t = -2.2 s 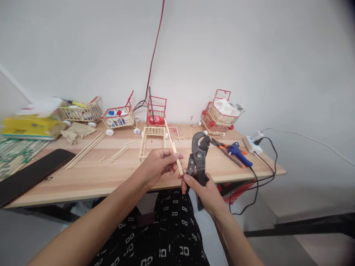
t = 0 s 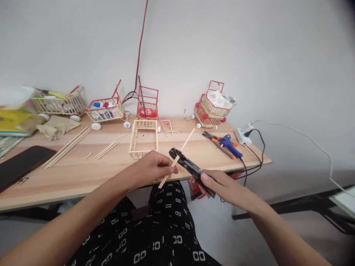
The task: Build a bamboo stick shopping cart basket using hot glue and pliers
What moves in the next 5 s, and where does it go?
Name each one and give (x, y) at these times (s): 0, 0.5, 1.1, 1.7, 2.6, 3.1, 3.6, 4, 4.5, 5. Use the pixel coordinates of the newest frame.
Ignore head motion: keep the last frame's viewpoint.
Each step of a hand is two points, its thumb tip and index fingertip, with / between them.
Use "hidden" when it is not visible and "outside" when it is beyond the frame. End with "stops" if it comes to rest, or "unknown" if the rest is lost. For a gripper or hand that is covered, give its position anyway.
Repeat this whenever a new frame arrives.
black cutting pliers: (190, 168) (190, 168) (187, 170) (183, 168) (188, 137) (177, 142) (184, 146) (180, 147) (204, 138) (203, 139)
bamboo stick: (171, 167) (172, 168) (172, 171) (169, 171) (164, 173) (162, 171) (170, 160) (172, 157) (178, 149) (178, 149)
short bamboo stick: hidden hidden hidden hidden (179, 150) (178, 153) (177, 158) (178, 154) (180, 149) (181, 149)
left hand: (179, 171)/(177, 178) (179, 172)/(172, 182) (178, 175)/(167, 183) (172, 175)/(162, 178) (172, 171)/(163, 177) (169, 167)/(164, 174) (176, 156)/(171, 167) (179, 154)/(174, 162) (181, 151)/(179, 157) (180, 153)/(176, 159)
right hand: (200, 174)/(205, 193) (200, 176)/(208, 193) (194, 176)/(207, 190) (189, 173)/(205, 185) (187, 145)/(191, 152) (182, 152)/(184, 154) (177, 158)/(182, 166) (175, 158)/(176, 162) (194, 144)/(194, 149) (196, 144)/(192, 147)

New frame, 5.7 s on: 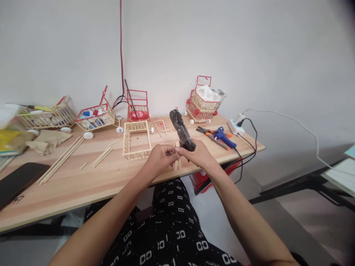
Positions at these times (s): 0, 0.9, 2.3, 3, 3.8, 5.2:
black cutting pliers: (183, 133) (205, 120) (188, 133) (185, 137) (191, 157) (191, 159)
bamboo stick: (176, 156) (187, 147) (177, 158) (174, 164) (170, 166) (174, 168)
short bamboo stick: (180, 158) (189, 147) (179, 158) (175, 165) (172, 166) (175, 168)
left hand: (182, 156)/(179, 160) (171, 145)/(176, 145) (181, 161)/(181, 168) (181, 168)/(179, 175) (176, 171)/(175, 176) (180, 175)/(178, 178)
right hand: (177, 148)/(180, 149) (192, 132)/(199, 142) (178, 147)/(184, 152) (177, 150)/(184, 161) (195, 164)/(201, 173) (194, 168)/(211, 173)

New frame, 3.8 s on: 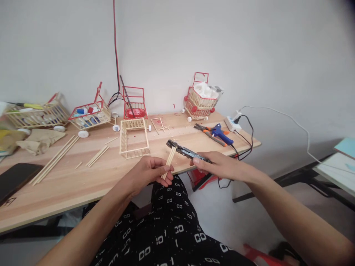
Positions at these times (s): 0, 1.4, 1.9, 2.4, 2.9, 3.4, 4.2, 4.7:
black cutting pliers: (189, 154) (189, 156) (186, 155) (188, 139) (183, 133) stops
bamboo stick: (168, 163) (172, 166) (169, 165) (166, 163) (85, 147) (91, 158) (94, 156) (94, 156)
short bamboo stick: (170, 163) (173, 166) (171, 165) (168, 163) (88, 147) (94, 157) hidden hidden
long bamboo stick: (54, 160) (54, 160) (54, 160) (54, 160) (54, 160) (54, 160) (37, 160) (27, 160)
left hand: (175, 168)/(174, 173) (178, 172)/(176, 175) (177, 170)/(175, 173) (172, 169)/(173, 172) (92, 155)/(77, 166) (92, 158)/(86, 162) unknown
right hand: (193, 161)/(199, 169) (192, 165)/(209, 170) (187, 160)/(204, 165) (189, 135)/(192, 153) (187, 128)/(180, 143) stops

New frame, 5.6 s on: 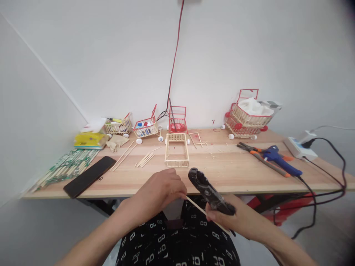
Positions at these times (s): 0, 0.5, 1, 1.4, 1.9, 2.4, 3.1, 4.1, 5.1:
black cutting pliers: (212, 195) (230, 162) (226, 157) (228, 157) (229, 156) (226, 156) (217, 157) (225, 158) (234, 181)
long bamboo stick: (200, 209) (215, 163) (215, 156) (218, 156) (225, 161) (229, 161) (225, 147) (225, 165) (226, 170)
short bamboo stick: hidden hidden (144, 158) (144, 157) (173, 158) (214, 171) (212, 169) (214, 177) (210, 184)
left hand: (191, 196)/(187, 201) (141, 162)/(141, 163) (141, 162)/(140, 163) (141, 160)/(138, 164) (173, 169)/(169, 172) (219, 180)/(215, 185) (215, 174)/(216, 175) (221, 178)/(218, 187) (216, 189)/(215, 200)
right hand: (206, 215)/(211, 222) (217, 172)/(220, 178) (215, 164)/(217, 169) (217, 163)/(219, 169) (214, 164)/(217, 174) (216, 170)/(220, 178) (215, 166)/(216, 168) (215, 168)/(220, 177) (240, 191)/(247, 206)

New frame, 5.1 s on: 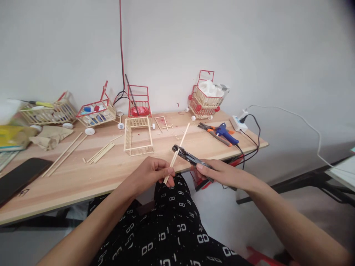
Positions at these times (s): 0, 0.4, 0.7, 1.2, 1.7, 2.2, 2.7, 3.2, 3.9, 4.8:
black cutting pliers: (191, 159) (190, 160) (190, 160) (189, 160) (185, 156) (181, 153) (180, 150) (195, 147) (190, 138) (168, 126)
long bamboo stick: (177, 152) (178, 154) (178, 155) (177, 158) (174, 156) (171, 153) (168, 161) (140, 160) (88, 151) (82, 148)
short bamboo stick: (171, 166) (171, 168) (171, 169) (172, 168) (170, 165) (168, 162) (168, 162) (140, 160) (96, 154) (96, 154)
left hand: (176, 170)/(176, 180) (177, 172)/(176, 184) (178, 173)/(176, 185) (179, 171)/(177, 179) (177, 168)/(174, 174) (173, 164)/(172, 170) (173, 165)/(171, 170) (143, 164)/(142, 172) (89, 153)/(90, 157) (82, 156)/(84, 157)
right hand: (196, 167)/(202, 178) (195, 166)/(199, 178) (194, 167)/(203, 179) (191, 164)/(202, 177) (188, 158)/(202, 171) (183, 154)/(199, 166) (184, 152)/(199, 164) (195, 140)/(198, 159) (186, 140)/(185, 148) (164, 124)/(160, 125)

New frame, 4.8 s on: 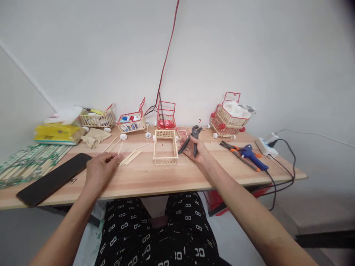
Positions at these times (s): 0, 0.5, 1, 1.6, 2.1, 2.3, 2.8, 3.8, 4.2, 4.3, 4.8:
black cutting pliers: (192, 140) (190, 137) (213, 136) (220, 153) (218, 154) (219, 154) (219, 159) (218, 145) (220, 146) (221, 146) (210, 150)
long bamboo stick: (120, 150) (120, 150) (122, 149) (196, 163) (195, 165) (195, 164) (198, 170) (198, 161) (197, 161) (197, 161) (205, 171)
short bamboo stick: hidden hidden (197, 138) (201, 162) (199, 166) (200, 167) (201, 175) (201, 160) (200, 160) (200, 160) (207, 173)
left hand: (120, 156)/(119, 157) (121, 156)/(120, 158) (126, 155)/(125, 156) (201, 169)/(196, 177) (203, 170)/(197, 179) (201, 168)/(196, 180) (195, 172)/(199, 171) (201, 167)/(199, 169) (201, 166)/(199, 167) (200, 167)/(198, 168) (215, 176)/(207, 175)
right hand: (189, 137)/(186, 138) (186, 135)/(184, 136) (208, 135)/(206, 135) (219, 159)/(206, 159) (218, 163)/(202, 163) (218, 162)/(202, 163) (217, 161)/(202, 166) (215, 145)/(208, 147) (216, 148)/(207, 149) (217, 149)/(208, 150) (202, 161)/(208, 167)

